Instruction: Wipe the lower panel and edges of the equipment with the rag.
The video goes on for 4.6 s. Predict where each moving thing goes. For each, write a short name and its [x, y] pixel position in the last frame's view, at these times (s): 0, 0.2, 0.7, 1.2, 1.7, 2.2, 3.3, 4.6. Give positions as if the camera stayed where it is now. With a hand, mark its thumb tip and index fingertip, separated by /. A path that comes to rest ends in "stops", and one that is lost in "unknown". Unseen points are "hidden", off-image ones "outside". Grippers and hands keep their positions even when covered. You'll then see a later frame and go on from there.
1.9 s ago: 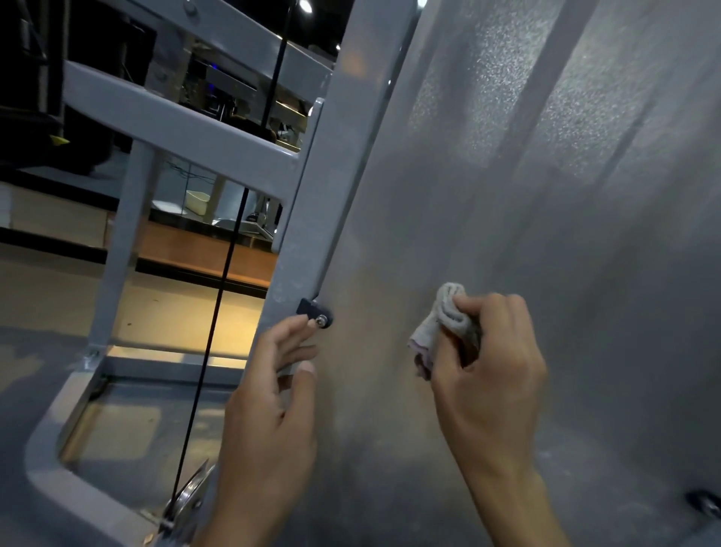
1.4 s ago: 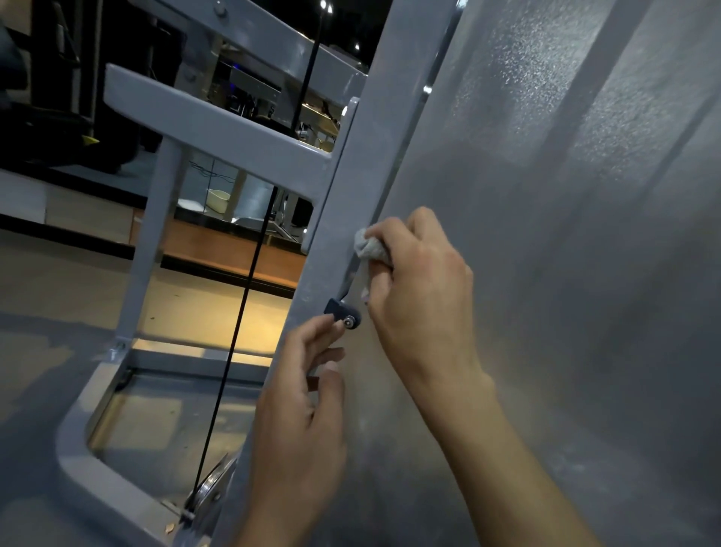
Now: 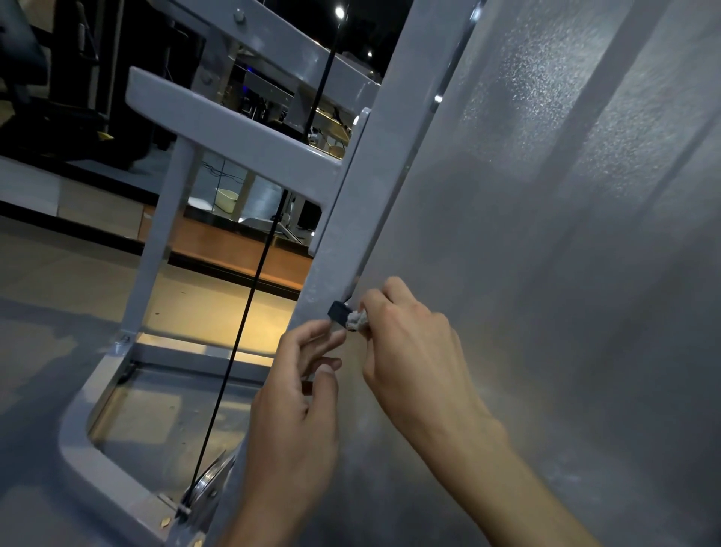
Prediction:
crumpled gray rag: [357, 320] [332, 304] [332, 316] [335, 322] [322, 346] [356, 353] [357, 317] [469, 372]
left hand: [327, 362]/[338, 321] [319, 356]/[327, 317] [278, 348]/[279, 314] [281, 350]/[284, 315] [284, 353]/[286, 316] [288, 353]/[295, 322] [355, 319]/[364, 300] [471, 376]/[475, 362]
right hand: [371, 323]/[370, 320] [344, 314]/[346, 301] [333, 314]/[339, 312] [336, 323]/[348, 322] [317, 355]/[328, 351] [360, 344]/[374, 357] [421, 444]/[420, 385] [589, 484]/[596, 467]

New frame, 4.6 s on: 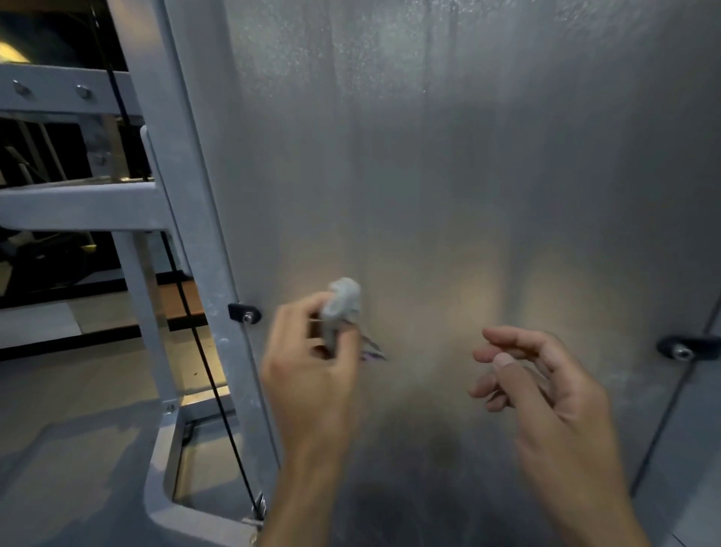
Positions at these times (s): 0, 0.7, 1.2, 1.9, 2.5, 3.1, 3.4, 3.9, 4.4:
crumpled gray rag: [342, 312] [399, 312] [473, 319] [593, 345] [669, 390] [659, 379] [684, 329] outside [678, 348]
left hand: [351, 314]/[340, 301] [404, 314]/[405, 309] [469, 325]/[477, 313] [586, 356]/[607, 339] [658, 410]/[680, 392] [647, 392]/[666, 384] [652, 346]/[693, 325] [703, 367]/outside [653, 366]/[694, 351]
right hand: [499, 360]/[490, 343] [624, 332]/[624, 312] outside outside outside outside outside outside outside

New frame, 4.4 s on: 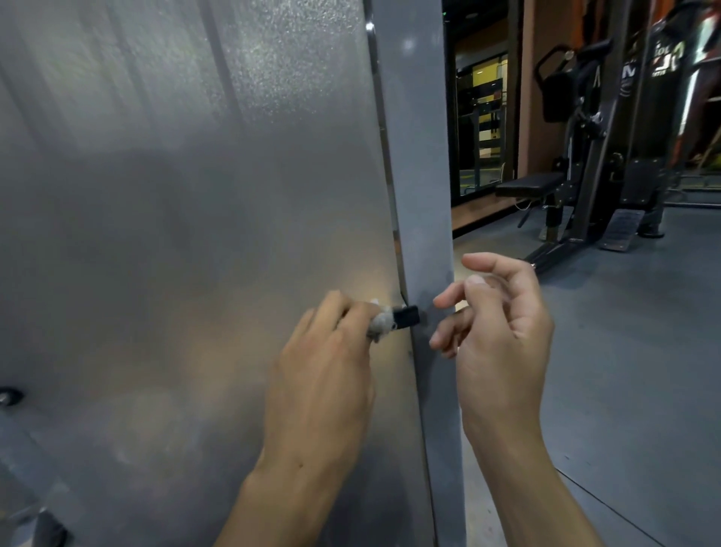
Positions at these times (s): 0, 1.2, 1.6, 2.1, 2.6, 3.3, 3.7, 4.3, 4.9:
crumpled gray rag: [381, 323] [367, 430] [302, 422] [407, 372] [279, 380] [288, 372] [297, 378] [178, 401] [217, 406]
left hand: [371, 341]/[386, 323] [357, 410]/[363, 403] [288, 416]/[311, 410] [168, 472]/[219, 433] [117, 471]/[174, 445] [90, 474]/[146, 450] [86, 464]/[136, 445] [40, 465]/[94, 443] outside/[36, 445]
right hand: [471, 280]/[463, 263] [386, 355]/[381, 372] [277, 453]/[321, 424] [407, 381]/[412, 376] [281, 395]/[275, 379] [287, 375]/[292, 368] [308, 389]/[291, 377] [185, 408]/[174, 394] [231, 404]/[207, 393]

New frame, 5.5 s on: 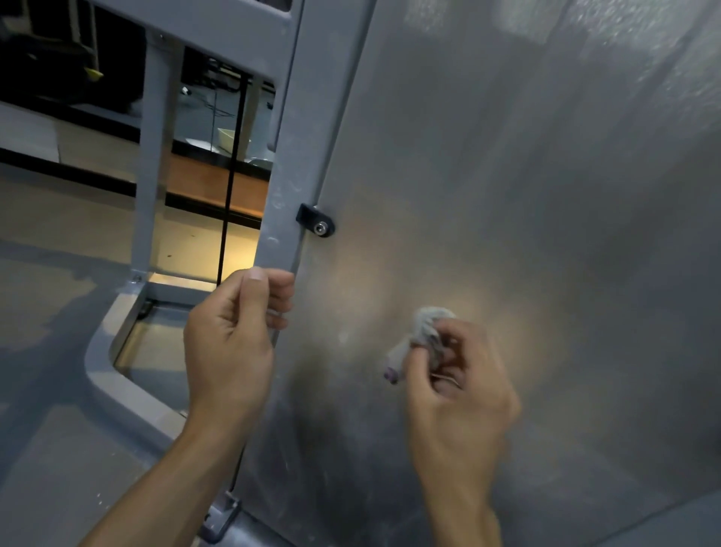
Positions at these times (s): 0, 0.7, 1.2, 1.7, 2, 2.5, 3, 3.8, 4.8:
crumpled gray rag: [421, 337] [342, 286] [290, 258] [292, 282] [294, 251] [282, 294] [287, 258] [337, 239] [296, 210]
left hand: [253, 272]/[292, 280] [261, 278]/[292, 276] [252, 267]/[290, 275] [243, 268]/[274, 277] [244, 270]/[273, 279] [236, 270]/[266, 279] [223, 266]/[253, 275] [226, 270]/[256, 279] [223, 270]/[256, 280]
right hand: [423, 347]/[430, 324] [345, 301]/[342, 281] [292, 263]/[289, 249] [293, 295]/[285, 284] [300, 262]/[292, 249] [282, 336]/[281, 309] [295, 300]/[288, 284] [345, 271]/[336, 253] [309, 231]/[304, 224]

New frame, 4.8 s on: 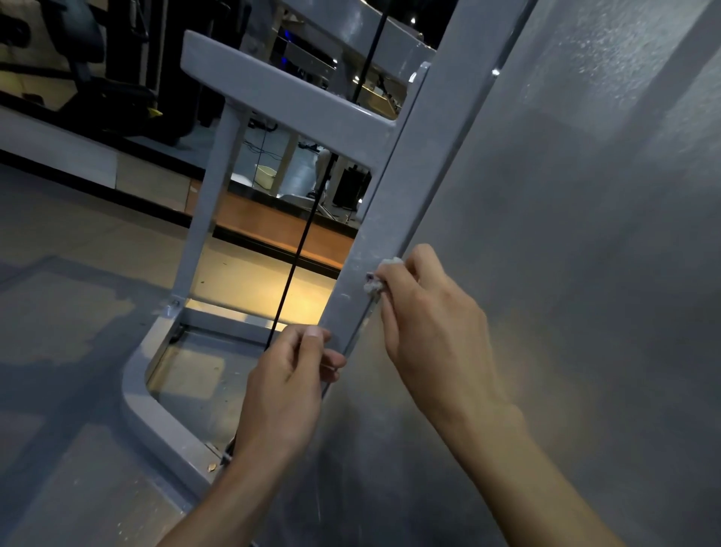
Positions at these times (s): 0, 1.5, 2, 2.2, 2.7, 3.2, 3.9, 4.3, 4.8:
crumpled gray rag: [381, 277] [342, 368] [326, 413] [364, 342] [361, 349] [362, 369] [381, 375] [413, 358] [424, 368]
left hand: [310, 324]/[334, 334] [300, 325]/[326, 336] [298, 326]/[323, 337] [301, 325]/[325, 336] [307, 328]/[330, 340] [315, 332]/[335, 344] [328, 341]/[350, 356] [330, 349]/[357, 363] [340, 352]/[365, 369]
right hand: [389, 296]/[388, 291] [362, 394]/[349, 389] [343, 432]/[336, 429] [381, 353]/[374, 351] [379, 368]/[371, 362] [376, 386]/[370, 370] [403, 387]/[392, 375] [433, 375]/[424, 362] [442, 381]/[433, 370]

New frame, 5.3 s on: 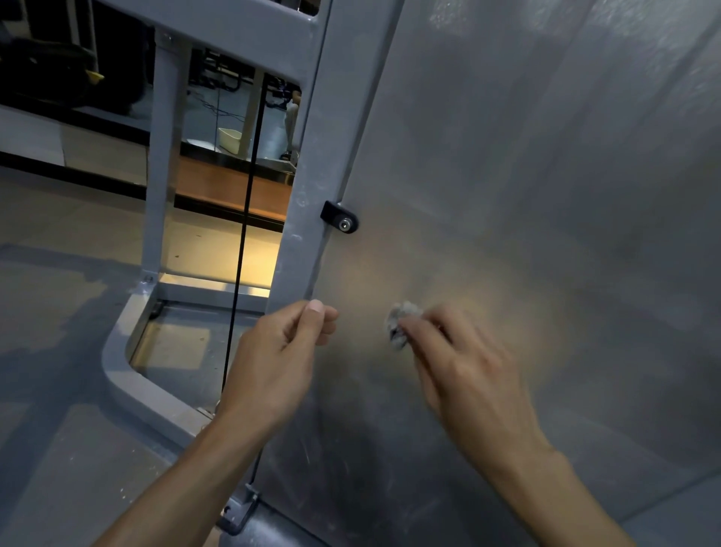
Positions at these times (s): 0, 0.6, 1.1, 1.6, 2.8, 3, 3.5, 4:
crumpled gray rag: [401, 324] [421, 342] [399, 347] [350, 358] [485, 379] [492, 339] [411, 403] [403, 421]
left hand: [310, 300]/[337, 314] [323, 306]/[348, 319] [322, 302]/[347, 316] [298, 289]/[324, 301] [332, 310]/[356, 328] [338, 311]/[362, 331] [346, 315]/[369, 335] [354, 318]/[374, 338]
right hand: [423, 341]/[409, 323] [443, 346]/[435, 324] [420, 353]/[415, 343] [366, 355]/[363, 357] [492, 384]/[496, 375] [493, 336]/[501, 325] [417, 407]/[423, 407] [411, 421]/[418, 428]

